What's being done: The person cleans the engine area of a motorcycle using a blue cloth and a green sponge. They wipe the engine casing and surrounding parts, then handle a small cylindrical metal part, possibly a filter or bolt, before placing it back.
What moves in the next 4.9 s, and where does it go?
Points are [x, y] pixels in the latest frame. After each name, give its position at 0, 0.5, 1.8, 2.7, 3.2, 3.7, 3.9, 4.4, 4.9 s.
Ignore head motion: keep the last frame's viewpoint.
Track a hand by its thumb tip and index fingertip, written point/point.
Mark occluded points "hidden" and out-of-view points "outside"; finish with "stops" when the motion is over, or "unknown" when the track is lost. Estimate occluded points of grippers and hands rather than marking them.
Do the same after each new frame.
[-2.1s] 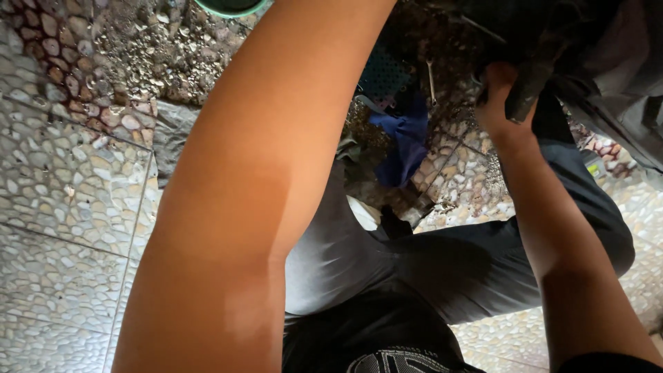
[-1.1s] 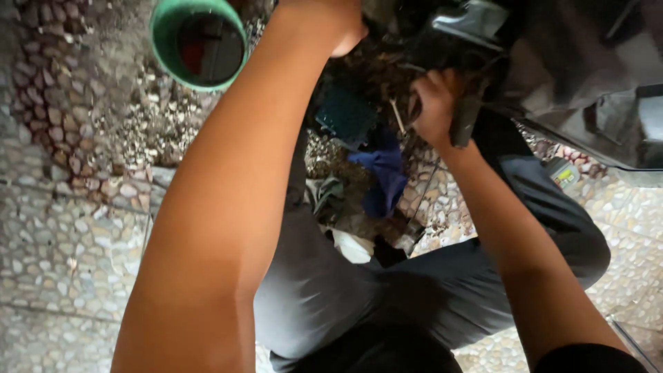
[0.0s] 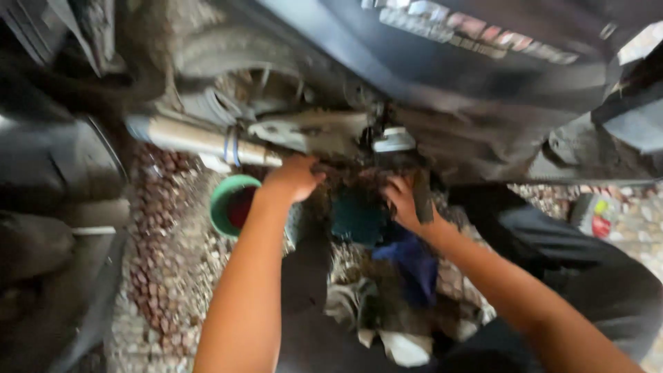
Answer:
blue cloth: [412, 264] [412, 264] [389, 290] [415, 320] [403, 298] [399, 273] [400, 273] [384, 268] [397, 278]
left hand: [324, 176]/[314, 162] [320, 192]/[311, 175] [298, 194]/[288, 175] [349, 243]/[338, 230] [314, 191]/[304, 171] [316, 176]/[306, 158] [321, 176]/[311, 158] [325, 175]/[316, 158] [327, 178]/[317, 159]
right hand: [394, 204]/[387, 190] [396, 223]/[393, 204] [382, 289]/[381, 277] [373, 294]/[373, 284] [374, 285]/[376, 269] [365, 281]/[368, 272] [369, 277]/[370, 267] [383, 274]/[392, 253] [376, 266]/[372, 253]

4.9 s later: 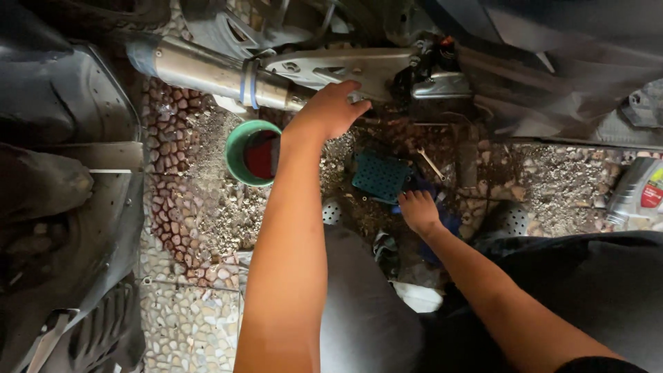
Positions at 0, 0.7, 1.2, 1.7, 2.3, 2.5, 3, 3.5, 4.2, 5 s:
teal perforated plastic basket: [380, 176] [378, 176] [376, 180] [378, 179] [393, 170] [393, 170] [384, 177] [380, 184] [433, 87] [433, 87]
tan cylindrical roller: hidden hidden hidden hidden hidden hidden [401, 130] [397, 122] [437, 106] [541, 102]
left hand: [368, 103]/[356, 82] [374, 104]/[363, 81] [392, 127]/[383, 112] [388, 147]/[383, 135] [404, 148]/[406, 138] [402, 145]/[402, 139] [406, 134]/[404, 125] [405, 127]/[402, 118] [420, 110]/[436, 86] [548, 116]/[559, 66]
right hand: [405, 205]/[402, 192] [403, 194]/[407, 192] [414, 176]/[404, 171] [400, 159]/[400, 157] [404, 148]/[401, 149] [392, 165]/[393, 168] [401, 193]/[401, 182] [402, 202]/[389, 192] [435, 222]/[427, 206] [563, 91]/[523, 101]

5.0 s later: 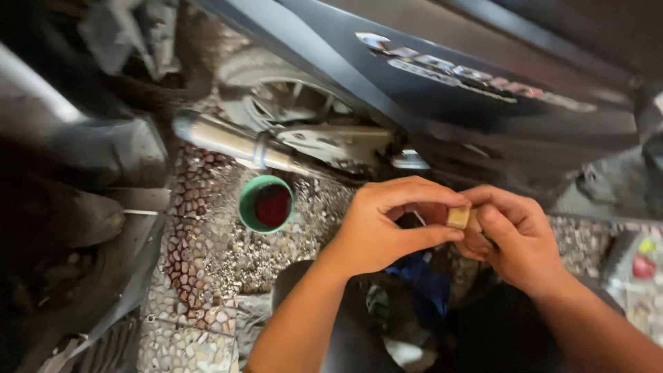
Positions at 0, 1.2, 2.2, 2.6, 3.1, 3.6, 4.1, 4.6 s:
tan cylindrical roller: [459, 218] [464, 232] [462, 220] [465, 223] [459, 231] [458, 230] [462, 233] [454, 223]
tan cylindrical roller: hidden [493, 232] [496, 224] [514, 242] [510, 258] [506, 255] [507, 253] [511, 250]
left hand: [451, 236]/[454, 203] [452, 243]/[453, 223] [428, 209]/[442, 189] [450, 241]/[454, 208] [454, 246]/[463, 220] [450, 242]/[460, 207] [456, 248]/[457, 208] [448, 235]/[443, 205]
right hand: [485, 206]/[459, 208] [473, 236]/[455, 221] [472, 225]/[455, 211] [473, 234]/[478, 214] [460, 242]/[475, 224] [465, 236]/[474, 220] [465, 235]/[477, 224] [453, 243]/[454, 222]

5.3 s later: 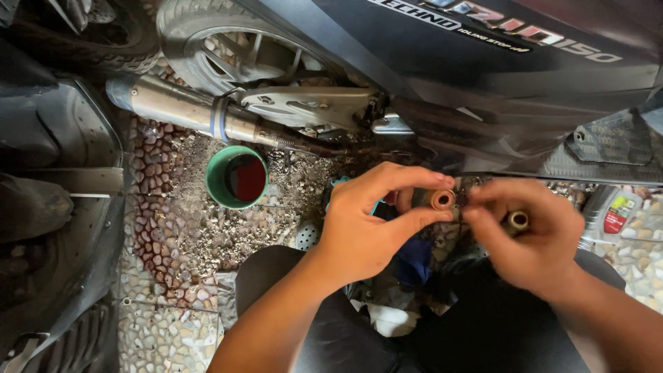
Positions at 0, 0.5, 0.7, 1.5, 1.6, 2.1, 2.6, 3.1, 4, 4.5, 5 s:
tan cylindrical roller: [442, 199] [451, 208] [453, 206] [456, 198] [455, 199] [446, 202] [445, 198] [449, 191] [464, 178] [470, 177] [462, 179]
tan cylindrical roller: [517, 221] [497, 213] [501, 209] hidden hidden hidden [490, 205] [495, 199] [516, 197] hidden hidden
left hand: [440, 216]/[440, 179] [446, 222]/[448, 190] [447, 219]/[447, 194] [441, 205]/[454, 178] [445, 212]/[456, 181] [445, 219]/[457, 185] [440, 212]/[440, 189] [437, 203]/[439, 187] [444, 200]/[441, 182] [447, 199]/[446, 186] [452, 202]/[457, 176]
right hand: [472, 210]/[476, 195] [466, 211]/[447, 197] [469, 207]/[453, 197] [475, 192]/[458, 195] [474, 191]/[456, 193] [462, 194]/[444, 195] [450, 205]/[439, 193] [460, 194]/[447, 192] [468, 196]/[479, 178] [490, 172]/[481, 177] [482, 174]/[473, 179]

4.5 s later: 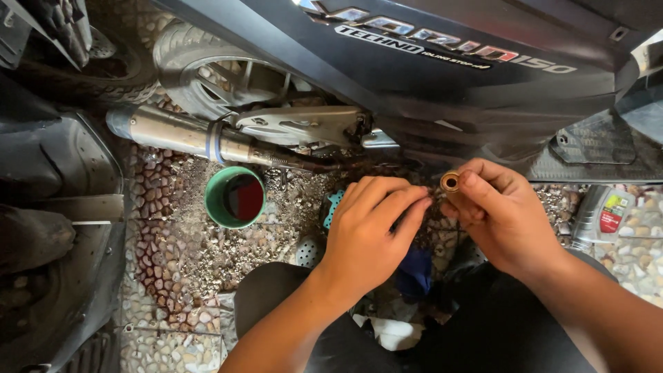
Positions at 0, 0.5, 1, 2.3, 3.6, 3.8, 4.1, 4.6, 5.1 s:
tan cylindrical roller: [451, 181] [443, 185] [439, 184] [437, 196] [436, 206] [436, 206] [437, 206] [442, 210] [442, 208]
left hand: [425, 204]/[422, 192] [430, 207]/[429, 182] [418, 213]/[430, 191] [427, 208]/[440, 173] [426, 215]/[439, 187] stops
right hand: [468, 175]/[460, 182] [461, 178]/[453, 184] [456, 178]/[450, 185] [444, 196]/[426, 190] [441, 204]/[427, 203] [440, 204]/[427, 204] [438, 208]/[425, 208] [445, 208]/[429, 204] [447, 207]/[428, 203]

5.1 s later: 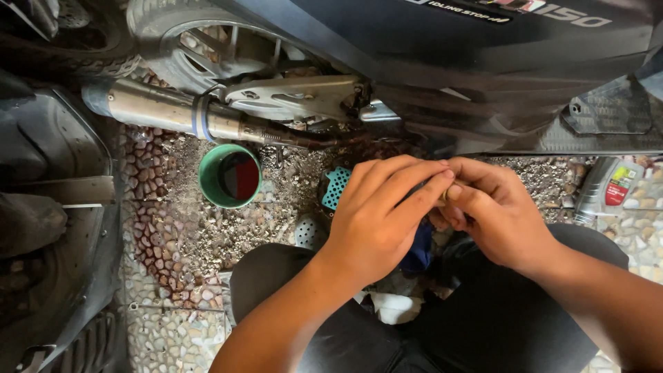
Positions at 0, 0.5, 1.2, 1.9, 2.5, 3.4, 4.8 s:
tan cylindrical roller: [448, 192] [444, 187] [442, 180] [449, 191] [449, 187] [436, 198] [433, 197]
tan cylindrical roller: hidden hidden [482, 189] [478, 190] [472, 190] [465, 188] [455, 199]
right hand: [452, 190]/[432, 186] [460, 187]/[435, 183] [452, 189]/[441, 184] [452, 191]/[437, 177] [444, 190]/[431, 181] [437, 198]/[422, 183] [434, 204]/[432, 184]

